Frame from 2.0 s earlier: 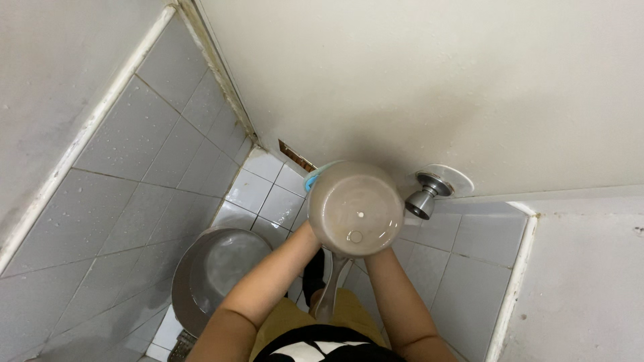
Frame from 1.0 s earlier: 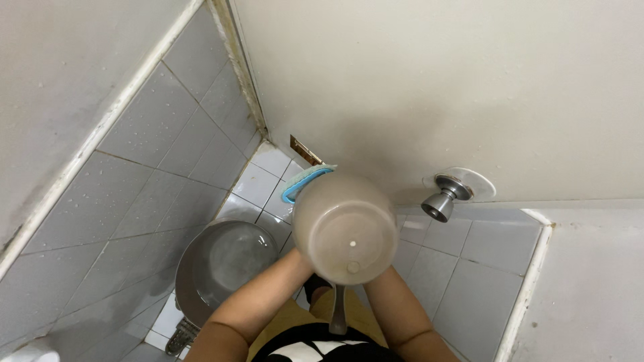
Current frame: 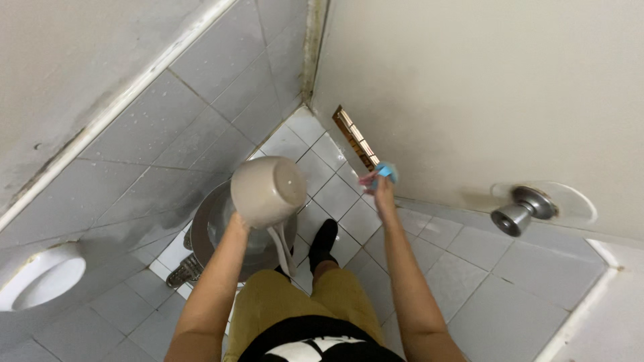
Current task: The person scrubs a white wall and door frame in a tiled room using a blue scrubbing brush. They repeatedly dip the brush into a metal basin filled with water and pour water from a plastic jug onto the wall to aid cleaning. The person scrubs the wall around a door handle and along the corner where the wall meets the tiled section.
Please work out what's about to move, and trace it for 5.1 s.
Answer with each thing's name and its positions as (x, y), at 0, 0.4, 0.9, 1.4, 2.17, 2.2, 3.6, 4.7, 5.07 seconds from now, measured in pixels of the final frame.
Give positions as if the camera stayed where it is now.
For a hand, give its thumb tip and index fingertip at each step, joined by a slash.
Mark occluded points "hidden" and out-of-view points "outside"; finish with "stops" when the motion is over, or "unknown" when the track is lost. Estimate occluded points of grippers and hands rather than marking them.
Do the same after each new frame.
beige plastic water dipper: hidden hidden hidden (259, 219) (274, 231) stops
blue scrubbing brush: (383, 174) (388, 131) (384, 141) (388, 138) (468, 188) (470, 188) (408, 187) (410, 89) (395, 100)
white door: (473, 111) (473, 111) (473, 111) (473, 111) (473, 111) (473, 111) (502, 118) (497, 76) (497, 76)
right hand: (383, 171)/(368, 177) (377, 135)/(376, 141) (379, 146)/(379, 146) (381, 144)/(380, 148) (455, 193)/(458, 194) (459, 197)/(462, 197) (403, 192)/(406, 193) (397, 101)/(402, 101) (388, 115)/(395, 110)

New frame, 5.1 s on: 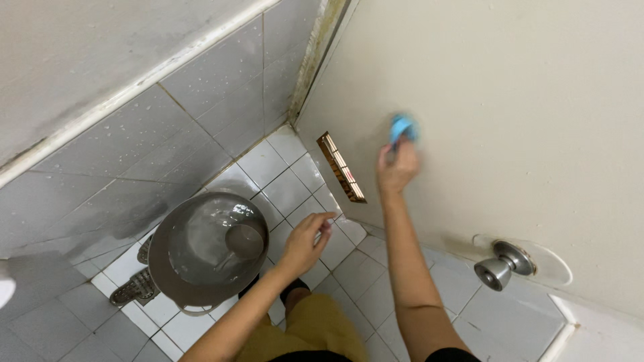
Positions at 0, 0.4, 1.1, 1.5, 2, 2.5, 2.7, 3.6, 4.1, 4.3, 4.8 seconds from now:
blue scrubbing brush: (402, 131) (453, 105) (392, 38) (341, 121) (370, 3) (340, 88) outside (495, 176) (585, 278) (545, 259) (529, 262)
left hand: (330, 230)/(335, 215) (295, 238)/(302, 222) (323, 185)/(328, 175) (325, 191)/(329, 184) (323, 178)/(327, 172) (316, 188)/(319, 182) (317, 182)/(321, 176) (376, 250)/(382, 241) (385, 291)/(391, 281) (387, 303)/(394, 294) (402, 305)/(411, 296)
right hand: (394, 144)/(401, 140) (437, 121)/(451, 110) (382, 56)/(385, 56) (341, 125)/(341, 127) (359, 20)/(363, 22) (339, 97)/(341, 102) outside (484, 191)/(484, 194) (568, 287)/(565, 289) (530, 271)/(532, 273) (524, 274)/(525, 277)

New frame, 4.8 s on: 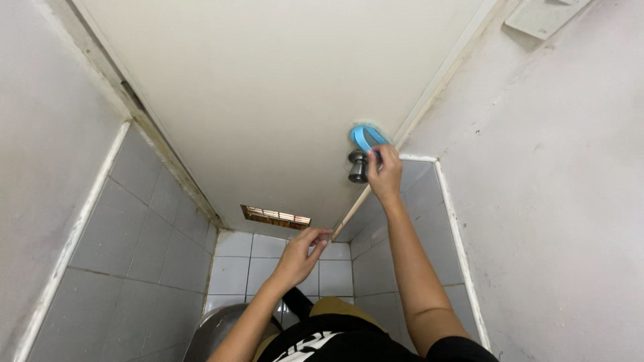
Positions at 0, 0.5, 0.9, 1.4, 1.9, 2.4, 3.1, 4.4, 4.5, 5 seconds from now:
blue scrubbing brush: (368, 140) (360, 103) (363, 72) (435, 64) (401, 70) (382, 58) outside outside outside outside
white door: (287, 96) (287, 96) (287, 96) (287, 96) (286, 41) (286, 36) (290, 33) (279, 26) (280, 26) (274, 15)
left hand: (326, 242)/(330, 231) (323, 201)/(329, 183) (309, 183)/(314, 168) (321, 172)/(323, 151) (354, 177)/(357, 161) (356, 172)/(353, 163) (358, 168)/(353, 164) stops
right hand: (373, 149)/(377, 150) (364, 116)/(368, 116) (365, 89)/(368, 89) (425, 79)/(426, 82) (398, 82)/(398, 85) (385, 69)/(382, 74) outside/(432, 4) outside outside outside

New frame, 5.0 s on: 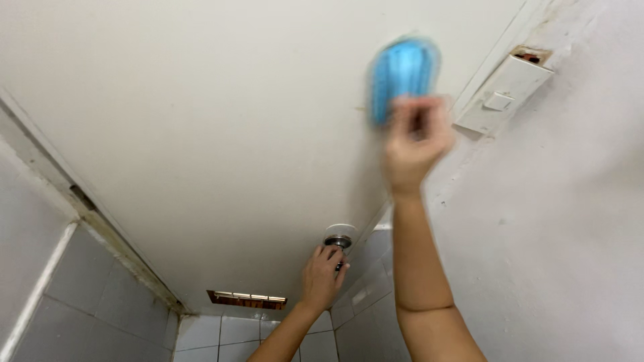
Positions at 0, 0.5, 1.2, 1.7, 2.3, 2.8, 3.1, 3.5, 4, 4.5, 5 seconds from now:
blue scrubbing brush: (404, 80) (323, 88) (285, 115) (270, 97) (309, 119) (313, 119) (367, 23) (306, 38) (235, 116) outside outside
white door: (257, 131) (263, 130) (251, 120) (243, 123) (258, 129) (256, 125) (247, 115) stops
left hand: (347, 266)/(342, 261) (350, 271)/(346, 266) (297, 248)/(295, 236) (274, 232)/(268, 211) (279, 225)/(289, 193) (278, 223)/(290, 190) (277, 223)/(289, 190) (276, 222)/(288, 191) (245, 199)/(247, 169) (242, 197)/(244, 165) (252, 195)/(241, 170)
right hand: (403, 102)/(400, 111) (326, 113)/(332, 117) (289, 125)/(299, 128) (279, 112)/(283, 111) (316, 135)/(317, 130) (319, 133)/(325, 132) (355, 61)/(359, 72) (317, 55)/(322, 60) (243, 135)/(249, 133) (245, 35)/(213, 6) outside

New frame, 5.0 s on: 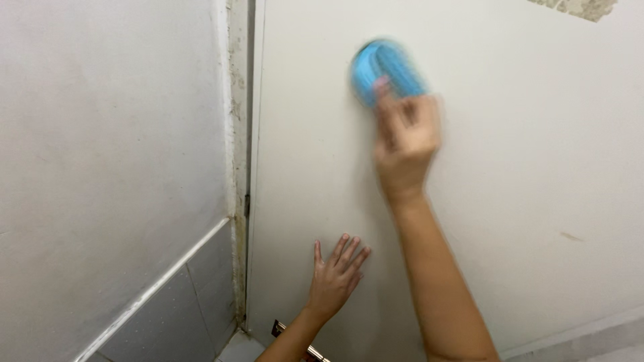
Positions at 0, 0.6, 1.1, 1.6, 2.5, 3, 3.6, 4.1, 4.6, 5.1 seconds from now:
blue scrubbing brush: (387, 76) (338, 47) outside outside (260, 138) (267, 177) (322, 196) (381, 202) (461, 265) (500, 326)
left hand: (362, 275)/(369, 249) (326, 240)/(314, 203) (323, 242)/(309, 203) (323, 245)/(311, 207) (322, 245)/(311, 210) (321, 240)/(310, 211) (319, 254)/(307, 220) (372, 299)/(370, 263) (407, 338)/(421, 308) (415, 359)/(442, 330)
right hand: (387, 105)/(379, 83) (338, 83)/(324, 58) (351, 27)/outside outside (262, 142)/(249, 131) (269, 188)/(261, 182) (320, 214)/(311, 199) (378, 224)/(375, 207) (463, 287)/(462, 277) (504, 350)/(505, 347)

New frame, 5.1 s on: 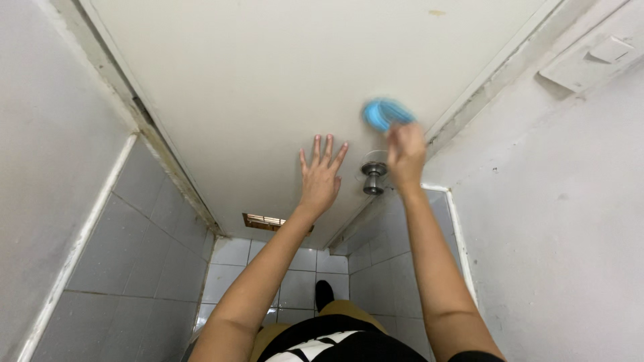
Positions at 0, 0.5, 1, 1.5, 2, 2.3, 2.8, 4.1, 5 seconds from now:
blue scrubbing brush: (387, 116) (393, 126) (459, 37) outside outside outside outside outside outside
left hand: (336, 177)/(347, 143) (326, 178)/(343, 146) (334, 183)/(341, 151) (361, 135)/(359, 99) (399, 65)/(427, 5) (395, 73)/(417, 25) (298, 17)/outside (241, 48)/outside (223, 197)/(195, 179)
right hand: (395, 133)/(394, 130) (396, 145)/(400, 144) (454, 70)/(456, 72) (446, 16)/outside outside outside outside outside outside

